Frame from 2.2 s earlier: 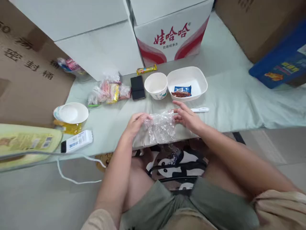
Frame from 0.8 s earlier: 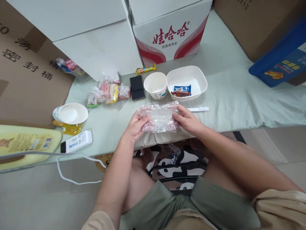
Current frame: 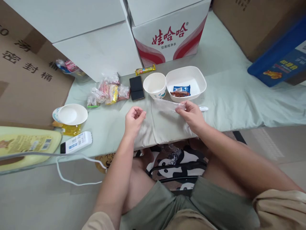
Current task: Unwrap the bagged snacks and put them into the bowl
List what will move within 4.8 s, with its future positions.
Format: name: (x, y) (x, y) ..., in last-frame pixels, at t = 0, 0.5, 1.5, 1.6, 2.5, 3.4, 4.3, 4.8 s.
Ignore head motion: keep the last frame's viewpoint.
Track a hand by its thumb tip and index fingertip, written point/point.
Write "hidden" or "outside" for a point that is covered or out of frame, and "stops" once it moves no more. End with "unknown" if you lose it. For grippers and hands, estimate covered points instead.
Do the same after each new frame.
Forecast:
clear plastic wrap: (167, 109) (164, 116) hidden hidden hidden hidden (156, 91) (156, 91)
bunch of yellow snack bars: (112, 94) (112, 94) (112, 94) (112, 94) (110, 97) (151, 107) (159, 113) (157, 111)
clear plastic wrap: (112, 93) (112, 93) (112, 93) (112, 93) (109, 95) (152, 105) (160, 112) (158, 111)
white utility knife: (203, 109) (203, 109) (203, 109) (203, 109) (203, 109) (203, 109) (158, 125) (161, 118)
left hand: (149, 112)/(142, 111) (163, 116)/(163, 117) (147, 120)/(148, 123) (146, 120)/(147, 124) (148, 127)/(153, 127) (152, 116)/(150, 108) (158, 121)/(155, 107) (150, 112)/(148, 106)
right hand: (174, 109)/(178, 108) (165, 114)/(169, 114) (155, 94)/(151, 95) (152, 96)/(150, 98) (118, 107)/(116, 105) (169, 125)/(163, 125) (164, 124)/(161, 124) (168, 122)/(164, 123)

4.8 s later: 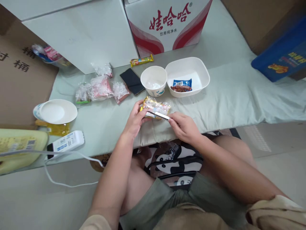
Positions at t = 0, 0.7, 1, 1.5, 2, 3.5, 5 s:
bunch of yellow snack bars: (156, 108) (149, 108) (148, 108) (157, 117) (158, 114) (152, 120) (159, 125)
clear plastic wrap: (157, 107) (149, 108) (148, 106) (147, 113) (153, 115) (147, 126) (150, 129)
white utility knife: (161, 115) (174, 112) (185, 103) (195, 112) stops
left hand: (149, 109)/(146, 102) (147, 112)/(141, 102) (146, 113)/(142, 106) (137, 106)/(132, 107) unknown
right hand: (168, 120)/(163, 121) (182, 113)/(179, 116) (190, 107)/(187, 102) (173, 117)/(168, 117) (178, 115)/(174, 105) (176, 125)/(174, 128) (165, 126)/(155, 116)

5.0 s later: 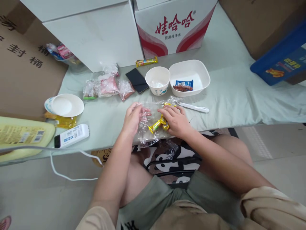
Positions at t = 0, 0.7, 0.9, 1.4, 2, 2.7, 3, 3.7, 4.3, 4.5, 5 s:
bunch of yellow snack bars: (160, 121) (183, 117) (219, 77) (205, 76) (194, 75) stops
clear plastic wrap: (152, 123) (151, 119) (157, 121) (159, 122) (153, 126) (152, 126) (153, 124) (153, 122) (158, 121) (158, 117) (152, 113)
left hand: (142, 104)/(141, 108) (134, 104)/(134, 108) (138, 105)/(137, 109) (140, 106)/(139, 111) (143, 108)/(144, 110) (136, 106)/(132, 105) (134, 107)/(129, 101) (137, 120)/(139, 115) (142, 117)/(138, 111) (137, 110)/(132, 110) (133, 111)/(129, 111)
right hand: (166, 123)/(157, 112) (174, 122)/(173, 114) (203, 80)/(205, 75) unknown

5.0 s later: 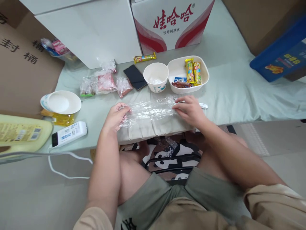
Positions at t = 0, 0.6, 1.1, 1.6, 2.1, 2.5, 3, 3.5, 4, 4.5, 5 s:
left hand: (131, 108)/(127, 108) (135, 104)/(129, 104) (137, 106)/(131, 105) (136, 106)/(131, 106) (137, 105)/(132, 105) (132, 102)/(127, 103) (134, 103)/(130, 104) (130, 103)/(126, 103) (129, 103)/(125, 103) (126, 101)/(121, 103) (128, 100)/(122, 103)
right hand: (177, 108)/(173, 109) (172, 110)/(172, 103) (174, 104)/(171, 104) (172, 106)/(170, 107) (173, 103)/(177, 94) (172, 104)/(176, 94) (174, 102)/(179, 98) (172, 106)/(177, 98) (174, 104)/(178, 96) (176, 110)/(178, 99) (176, 104)/(179, 95)

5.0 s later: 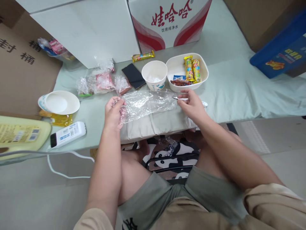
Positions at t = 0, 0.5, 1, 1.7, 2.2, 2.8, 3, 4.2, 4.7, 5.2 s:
clear plastic wrap: (148, 105) (148, 108) (152, 119) (156, 120) (153, 113) (153, 114) (153, 105) (156, 114) (155, 112) (156, 111)
left hand: (126, 99)/(120, 102) (127, 99)/(119, 102) (139, 113)/(134, 108) (116, 88)/(120, 89) (151, 105)/(145, 102) (152, 111)/(151, 107) (145, 107)/(142, 102) (150, 109)/(145, 99) (150, 107)/(143, 94) (153, 108)/(150, 105)
right hand: (175, 102)/(178, 93) (174, 103)/(178, 93) (172, 107)/(169, 97) (164, 122)/(167, 119) (162, 110)/(163, 110) (162, 107)/(157, 101) (165, 104)/(163, 101) (162, 111)/(162, 112) (161, 111)/(163, 109) (163, 108)/(163, 105)

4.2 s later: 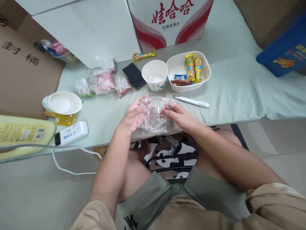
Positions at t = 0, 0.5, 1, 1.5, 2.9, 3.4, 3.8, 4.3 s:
clear plastic wrap: (156, 114) (155, 112) (156, 112) (161, 111) (137, 85) (150, 83) (158, 81) (157, 80)
left hand: (149, 110)/(145, 100) (149, 108)/(142, 95) (153, 109)/(150, 106) (153, 119)/(148, 115) (147, 79)/(134, 84) (161, 83)/(162, 81) (162, 81)/(167, 78) (129, 80)/(125, 77)
right hand: (162, 113)/(162, 113) (160, 112)/(163, 110) (163, 110)/(163, 105) (170, 102)/(166, 102) (162, 107)/(160, 109) (161, 111)/(157, 114) (157, 112)/(154, 115) (156, 115)/(153, 118)

